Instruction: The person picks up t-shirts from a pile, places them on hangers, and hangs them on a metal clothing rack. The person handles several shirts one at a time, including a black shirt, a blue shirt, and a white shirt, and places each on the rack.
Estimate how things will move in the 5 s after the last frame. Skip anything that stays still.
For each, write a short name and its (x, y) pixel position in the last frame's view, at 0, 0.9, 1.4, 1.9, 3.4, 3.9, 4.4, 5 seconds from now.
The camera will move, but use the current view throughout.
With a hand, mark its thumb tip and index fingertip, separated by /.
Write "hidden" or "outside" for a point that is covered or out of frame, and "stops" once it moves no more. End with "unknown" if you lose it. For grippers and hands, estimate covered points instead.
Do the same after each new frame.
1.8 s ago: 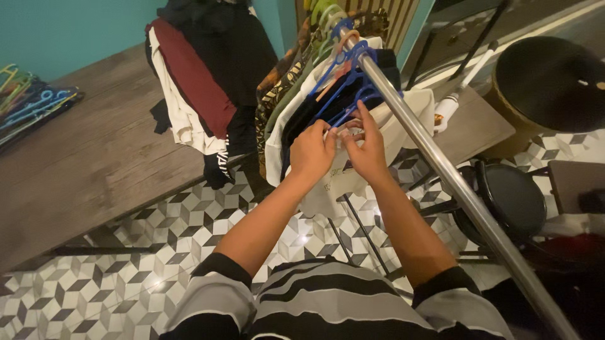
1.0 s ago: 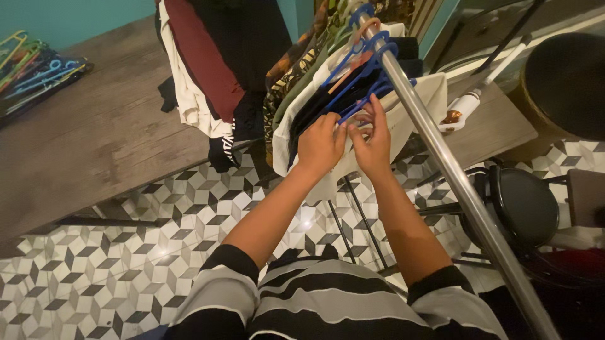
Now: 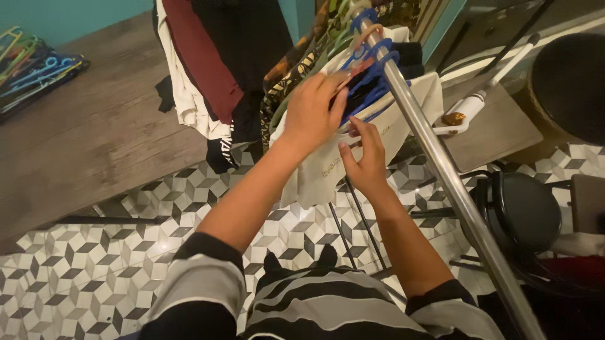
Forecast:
cream t-shirt with small lettering: (333, 161) (330, 157) (330, 157) (330, 157) (332, 168) (321, 156) (303, 157) (339, 154)
blue plastic hanger: (378, 97) (371, 83) (374, 72) (377, 78) (367, 85) (343, 97) (325, 82) (325, 82)
pink plastic hanger: (355, 69) (373, 29) (371, 29) (372, 32) (337, 63) stops
left hand: (343, 94)/(344, 77) (374, 40)/(375, 26) (368, 23)/(356, 24) (376, 41)/(371, 35) (342, 127)/(332, 124) (299, 171)/(294, 161) (269, 191)/(267, 190) (229, 213)/(231, 214)
right hand: (343, 144)/(350, 117) (353, 107)/(367, 70) (356, 110)/(367, 74) (352, 110)/(367, 75) (352, 108)/(363, 69) (344, 104)/(357, 78) (303, 147)/(306, 121) (227, 229)/(225, 210)

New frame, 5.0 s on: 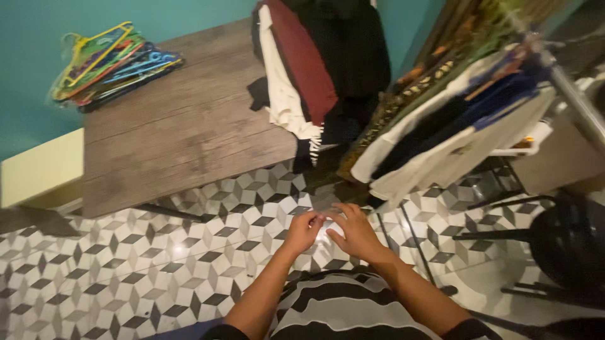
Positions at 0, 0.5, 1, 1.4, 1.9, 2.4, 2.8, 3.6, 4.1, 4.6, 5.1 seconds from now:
dark t-shirt with lion print: (321, 8) (321, 8) (321, 8) (321, 8) (321, 8) (303, 17) (282, 46) (242, 97) (236, 139) (212, 152) (194, 144)
left hand: (322, 219)/(322, 220) (254, 245)/(258, 244) (231, 246)/(239, 255) (227, 191)/(228, 193) (245, 168)/(246, 165) (250, 170)/(257, 151) (260, 144)/(263, 141) (225, 148)/(225, 141) (211, 181)/(207, 182) (234, 159)/(225, 142) (223, 154)/(221, 145)
right hand: (329, 234)/(327, 215) (254, 260)/(249, 245) (247, 238)/(245, 228) (273, 168)/(271, 160) (309, 75)/(318, 58) (291, 93)/(291, 93) (271, 128)/(271, 128) (228, 194)/(220, 191) (288, 105)/(292, 98) (288, 106)/(292, 102) (288, 111)/(291, 106)

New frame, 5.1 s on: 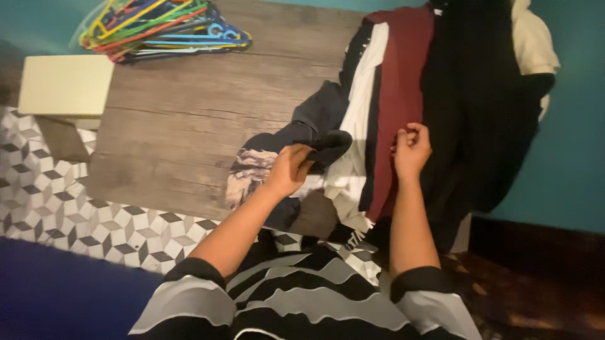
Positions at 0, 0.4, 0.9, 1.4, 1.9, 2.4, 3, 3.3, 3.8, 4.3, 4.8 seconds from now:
dark t-shirt with lion print: (288, 156) (269, 169) (216, 189) (234, 175) (243, 180) (207, 199) (238, 181) (263, 168) (251, 210) (204, 209) (192, 219)
left hand: (310, 162)/(311, 150) (249, 200)/(247, 190) (130, 194)/(110, 181) (206, 177)/(205, 159) (199, 188)/(197, 175) (148, 201)/(146, 195) (168, 156)/(164, 151) (245, 188)/(247, 183) (240, 207)/(241, 203) (114, 169)/(117, 165) (100, 177)/(104, 179)
right hand: (401, 130)/(407, 125) (322, 161)/(316, 131) (283, 191)/(281, 164) (288, 200)/(286, 187) (303, 215)/(307, 199) (301, 201)/(302, 201) (330, 182)/(331, 174) (297, 189)/(299, 180) (283, 215)/(283, 210) (317, 199)/(321, 195) (323, 203)/(320, 202)

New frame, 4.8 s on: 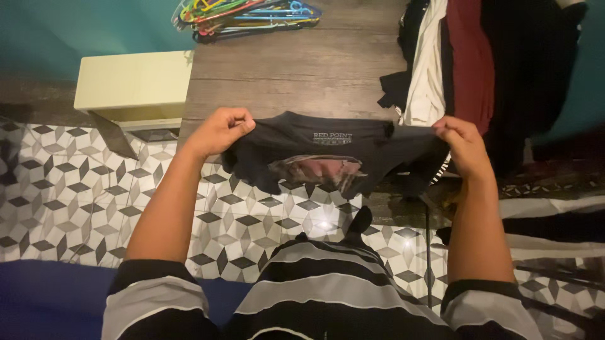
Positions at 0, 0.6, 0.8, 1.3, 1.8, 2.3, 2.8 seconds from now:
left hand: (254, 123)/(248, 131) (256, 118)/(250, 123) (242, 133)/(243, 128) (242, 134)/(237, 134) (236, 135)/(232, 129) (232, 124)/(225, 118) (240, 113)/(233, 111)
right hand: (440, 132)/(436, 133) (441, 124)/(447, 121) (451, 136)/(445, 137) (427, 124)/(429, 119) (454, 128)/(455, 121) (466, 137)/(464, 136) (435, 121)/(437, 121)

